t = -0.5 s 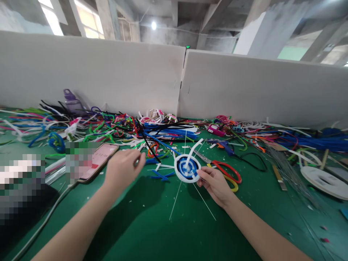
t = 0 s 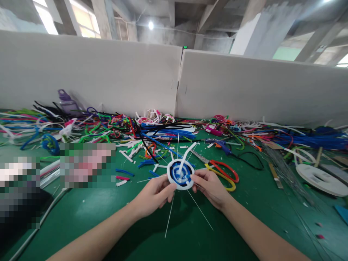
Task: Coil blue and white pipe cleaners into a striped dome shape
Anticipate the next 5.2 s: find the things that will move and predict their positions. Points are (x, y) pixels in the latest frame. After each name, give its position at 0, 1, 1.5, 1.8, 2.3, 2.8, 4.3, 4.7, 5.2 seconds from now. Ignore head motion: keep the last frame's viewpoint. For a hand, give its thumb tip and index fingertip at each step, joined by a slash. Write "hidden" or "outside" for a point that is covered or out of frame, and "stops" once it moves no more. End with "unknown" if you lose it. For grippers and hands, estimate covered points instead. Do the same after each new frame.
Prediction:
blue and white pipe cleaner coil with wire spokes: (181, 173) (185, 169) (185, 169) (184, 169) (184, 168) (184, 169) (176, 179) (185, 168) (183, 170)
right hand: (190, 175)/(189, 181) (194, 171)/(194, 175) (194, 170)/(193, 175) (193, 171)/(193, 175) (193, 171)/(193, 175) (194, 171)/(193, 175) (183, 183)/(191, 188) (193, 170)/(194, 175) (191, 173)/(193, 177)

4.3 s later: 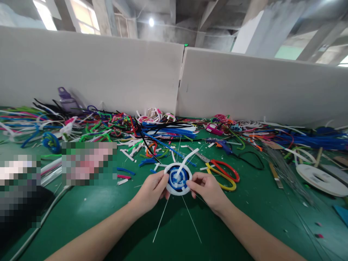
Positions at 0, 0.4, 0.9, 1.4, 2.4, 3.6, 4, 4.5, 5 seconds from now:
blue and white pipe cleaner coil with wire spokes: (178, 178) (186, 167) (184, 170) (184, 169) (173, 157) (156, 163) stops
left hand: (171, 174)/(171, 188) (115, 142)/(105, 130) (104, 153)/(83, 154) (106, 156)/(87, 147) (138, 153)/(141, 152) (155, 156)/(154, 163) stops
right hand: (184, 182)/(192, 187) (194, 170)/(195, 174) (192, 173)/(194, 177) (192, 170)/(193, 175) (181, 160)/(181, 165) (172, 133)/(170, 128) (166, 130)/(163, 131) (162, 127)/(161, 129) (166, 112)/(165, 112)

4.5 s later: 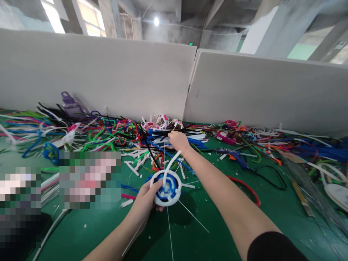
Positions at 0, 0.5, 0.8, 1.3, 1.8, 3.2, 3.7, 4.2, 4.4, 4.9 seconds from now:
blue and white pipe cleaner coil with wire spokes: (166, 188) (165, 187) (165, 187) (163, 179) (172, 191) (206, 218) (217, 258) (197, 233) (186, 221) (169, 192)
white pipe cleaner: hidden (176, 122) (172, 129) (183, 119) (250, 165) (263, 249) (238, 233) (221, 202) (217, 194) (199, 179)
left hand: (165, 179)/(164, 185) (165, 179)/(163, 185) (166, 179)/(164, 185) (161, 176)/(160, 185) (169, 193)/(170, 193) (184, 222)/(207, 209) (213, 254)/(220, 227) (193, 208)/(196, 211) (186, 200)/(186, 205) (163, 180)/(166, 182)
right hand: (170, 138)/(169, 139) (175, 122)/(175, 122) (171, 116)/(172, 116) (174, 115)/(176, 117) (246, 166)/(241, 164) (277, 257)/outside (246, 239)/(237, 236) (232, 212)/(226, 212) (224, 194)/(223, 199) (212, 191)/(206, 186)

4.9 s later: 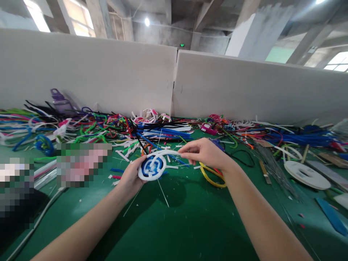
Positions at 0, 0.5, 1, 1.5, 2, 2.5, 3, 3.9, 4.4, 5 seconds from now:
blue and white pipe cleaner coil with wire spokes: (152, 166) (150, 171) (150, 176) (148, 168) (149, 165) (148, 164) (143, 158) (159, 149) (155, 157) (159, 154)
white pipe cleaner: (175, 152) (175, 141) (174, 145) (169, 161) (163, 165) (160, 168) (155, 161) (170, 146) (166, 151) (170, 147)
left hand: (147, 157)/(150, 158) (145, 156)/(147, 159) (149, 160)/(151, 164) (146, 158)/(148, 160) (141, 156)/(142, 155) (137, 156)/(141, 154) (136, 157)/(134, 154) (150, 162)/(149, 152) (151, 158)/(152, 160) (155, 164)/(155, 167)
right hand: (181, 156)/(178, 155) (186, 141)/(185, 143) (190, 140)/(185, 141) (185, 167)/(178, 167) (171, 171)/(166, 175) (164, 173)/(164, 176) (156, 171)/(155, 164) (169, 148)/(172, 148) (166, 154)/(167, 153) (170, 150)/(171, 150)

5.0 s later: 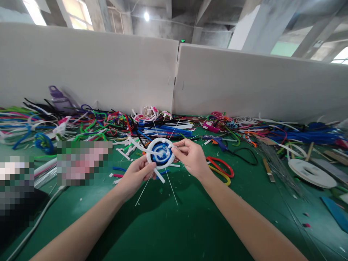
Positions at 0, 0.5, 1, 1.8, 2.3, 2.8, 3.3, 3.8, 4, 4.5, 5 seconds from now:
blue and white pipe cleaner coil with wire spokes: (161, 153) (152, 161) (152, 161) (145, 157) (143, 157) (141, 156) (141, 156) (140, 156) (146, 154) (157, 147) (153, 152)
white pipe cleaner: (172, 146) (164, 153) (165, 155) (159, 154) (158, 159) (156, 159) (155, 159) (154, 158) (160, 157) (169, 151) (167, 153)
left hand: (157, 163)/(156, 166) (156, 163)/(156, 168) (154, 163)/(153, 166) (148, 158)/(147, 158) (146, 159)/(147, 160) (146, 158)/(145, 161) (149, 158)/(150, 161) (149, 158)/(153, 164) (157, 163)/(159, 166) (154, 159)/(158, 162) (159, 163)/(158, 164)
right hand: (172, 148)/(173, 148) (166, 158)/(164, 153) (175, 164)/(165, 160) (162, 164)/(160, 160) (157, 167)/(159, 165) (156, 170)/(155, 161) (154, 172)/(154, 163) (154, 169)/(154, 161) (162, 160)/(162, 158) (171, 154)/(173, 151) (169, 157)/(170, 155)

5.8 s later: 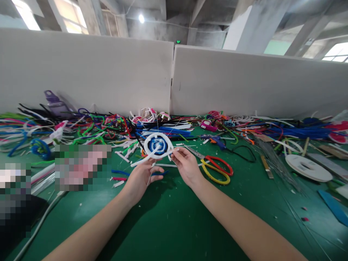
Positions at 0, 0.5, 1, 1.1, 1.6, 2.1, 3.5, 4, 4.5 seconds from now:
blue and white pipe cleaner coil with wire spokes: (158, 145) (156, 145) (153, 155) (153, 155) (151, 164) (151, 166) (151, 166) (150, 167) (147, 165)
white pipe cleaner: (171, 149) (170, 149) (168, 155) (168, 156) (167, 160) (165, 164) (165, 163) (164, 165) (161, 162)
left hand: (155, 164)/(159, 157) (153, 161)/(155, 156) (146, 161)/(158, 152) (147, 163)/(158, 152) (149, 161)/(160, 160) stops
right hand: (174, 151)/(176, 150) (173, 152)/(175, 151) (170, 158)/(170, 156) (169, 158)/(169, 157) (168, 161)/(168, 160) (165, 165)/(168, 169) (165, 162)/(172, 170) (164, 163)/(171, 171) (165, 162)/(162, 161)

